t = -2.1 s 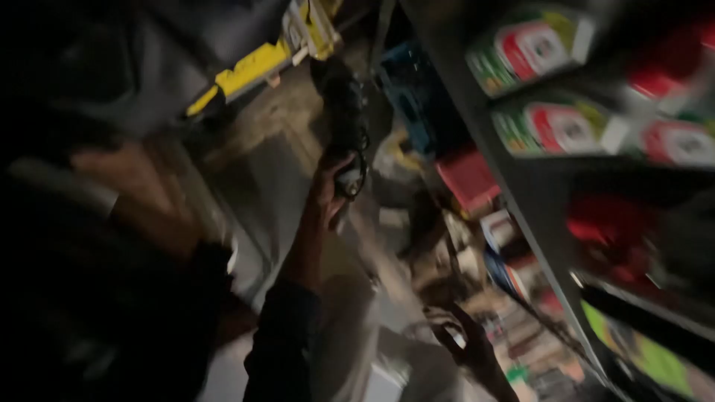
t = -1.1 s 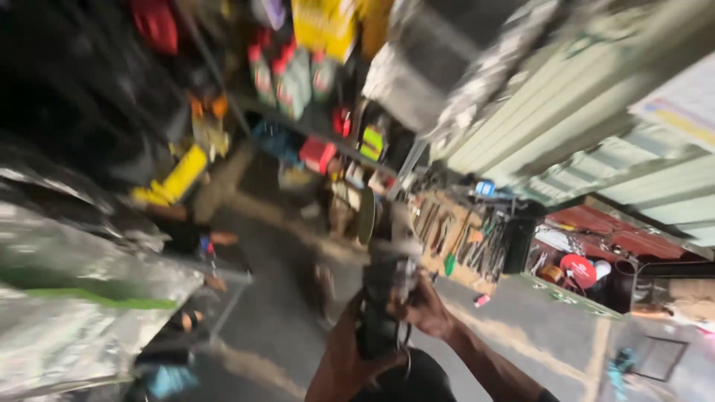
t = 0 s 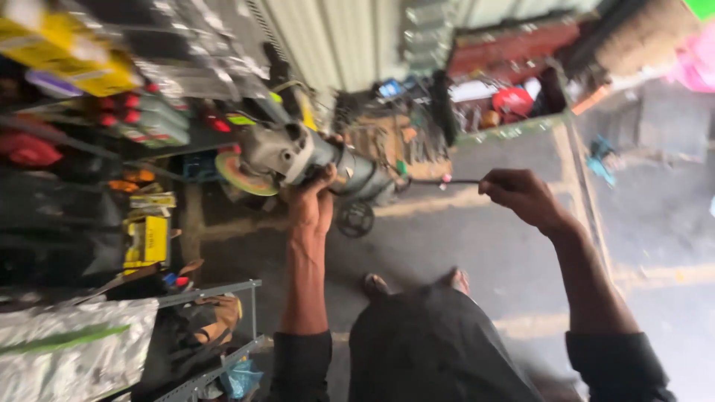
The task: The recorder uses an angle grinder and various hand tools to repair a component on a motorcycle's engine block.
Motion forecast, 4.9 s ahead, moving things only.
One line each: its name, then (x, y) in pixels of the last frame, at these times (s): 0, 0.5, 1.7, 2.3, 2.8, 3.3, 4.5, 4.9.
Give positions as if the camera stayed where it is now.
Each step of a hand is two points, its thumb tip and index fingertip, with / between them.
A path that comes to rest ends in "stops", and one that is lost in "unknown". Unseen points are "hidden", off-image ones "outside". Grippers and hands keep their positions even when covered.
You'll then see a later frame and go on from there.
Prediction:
teal angle grinder: (318, 165) (389, 162) (302, 292) (202, 234) (87, 237) (106, 259) hidden hidden
left hand: (334, 172)/(318, 143) (387, 149)/(392, 131) (344, 316)/(335, 269) (167, 249)/(186, 204) (36, 249)/(54, 219) (98, 260)/(107, 238) unknown
right hand: (486, 194)/(481, 195) (520, 239)/(508, 227) (385, 190)/(388, 219) (417, 251)/(405, 244) (543, 195)/(531, 190) unknown

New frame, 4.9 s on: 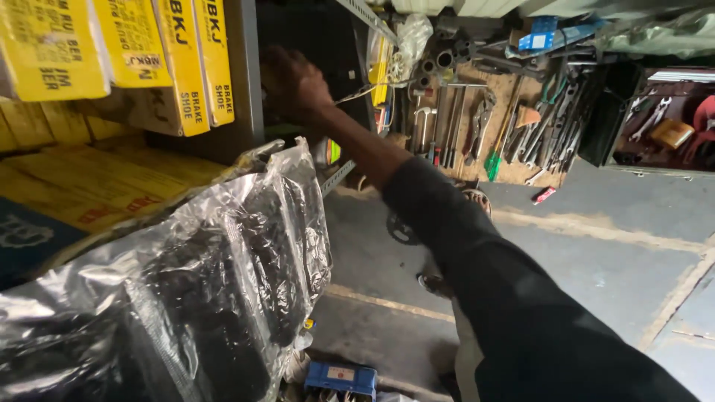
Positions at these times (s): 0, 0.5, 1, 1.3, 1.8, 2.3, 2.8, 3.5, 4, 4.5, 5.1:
teal angle grinder: hidden hidden hidden (393, 294) (422, 262) (420, 281) (431, 294) (384, 302) (380, 299) (395, 301) (441, 279)
orange and white extension box with wrapped cord: (274, 84) (357, 49) (455, 119) (483, 171) (531, 247) (520, 294) (513, 295) (551, 226) (588, 192) (555, 196) (440, 196)
white charger with cable: hidden (296, 42) (390, 111) (420, 163) (465, 259) (457, 307) (464, 318) (416, 309) (407, 309) (426, 303) (468, 270)
right hand: (273, 101)/(267, 51) (363, 78)/(390, 17) (460, 154)/(482, 97) (507, 214)/(519, 151) (567, 296)/(572, 260) (571, 363)/(535, 273) (555, 345)/(518, 279) (562, 271)/(571, 231) (627, 210)/(590, 196) (609, 228)/(563, 198) (414, 211)/(411, 188)

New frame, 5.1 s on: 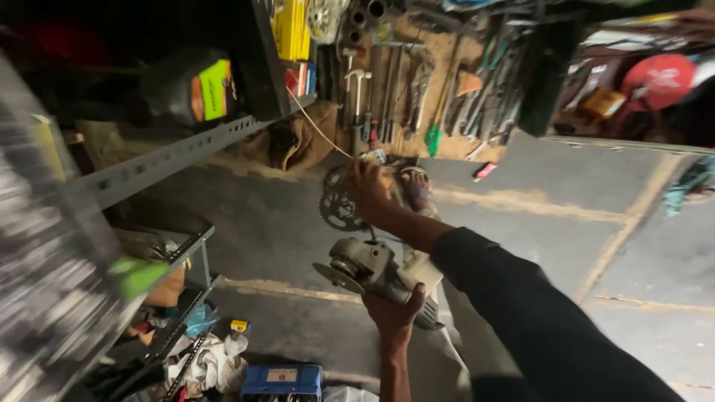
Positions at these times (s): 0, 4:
orange and white extension box with wrapped cord: (385, 184) (331, 167)
right hand: (356, 204)/(351, 175) (331, 170)/(321, 169)

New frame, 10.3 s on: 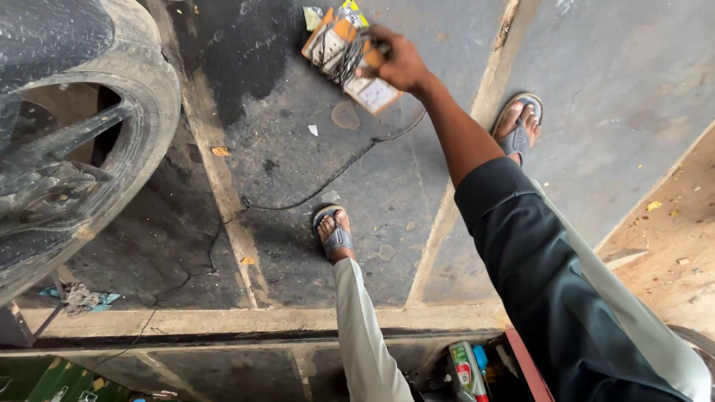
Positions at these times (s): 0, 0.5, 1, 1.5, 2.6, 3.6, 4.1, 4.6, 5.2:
teal angle grinder: hidden hidden (437, 262) (381, 313) (447, 285) hidden hidden outside outside
orange and white extension box with wrapped cord: (349, 63) (365, 48) (365, 48) (365, 48) (365, 48) (365, 48) (365, 48) (365, 48) hidden
right hand: (359, 75)/(365, 31) (365, 188)/(352, 212) (396, 141)/(385, 139) (425, 70)/(427, 71) (457, 260)/(433, 207) unknown

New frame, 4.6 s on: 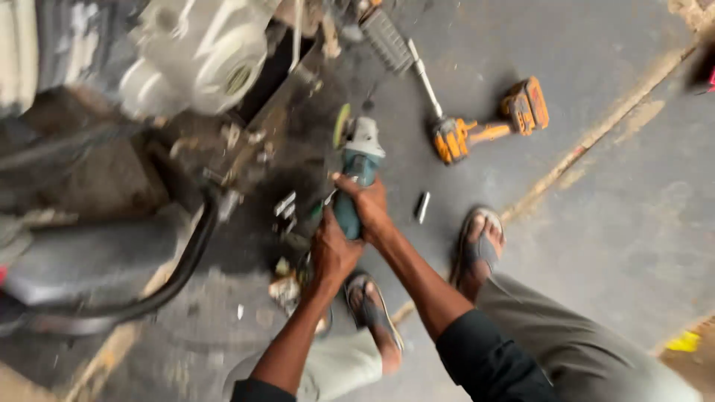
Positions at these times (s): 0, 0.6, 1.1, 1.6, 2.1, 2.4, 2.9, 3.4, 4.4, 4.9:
teal angle grinder: (356, 179) (311, 132) (309, 134) (328, 133) (333, 128) (329, 136) (316, 133) (308, 128) (312, 120) (314, 121)
left hand: (360, 235)/(327, 206) (309, 185)/(282, 150) (298, 184)/(277, 153) (319, 184)/(296, 155) (327, 183)/(301, 153) (320, 184)/(300, 160) (314, 184)/(292, 159) (305, 181)/(282, 151) (316, 167)/(293, 142) (318, 167)/(298, 143)
right hand: (332, 178)/(343, 176) (288, 139)/(306, 121) (290, 135)/(299, 125) (337, 121)/(321, 124) (334, 116)/(323, 120) (333, 117)/(321, 126) (308, 125)/(317, 119) (288, 134)/(305, 116) (293, 132)/(316, 103) (294, 135)/(322, 100)

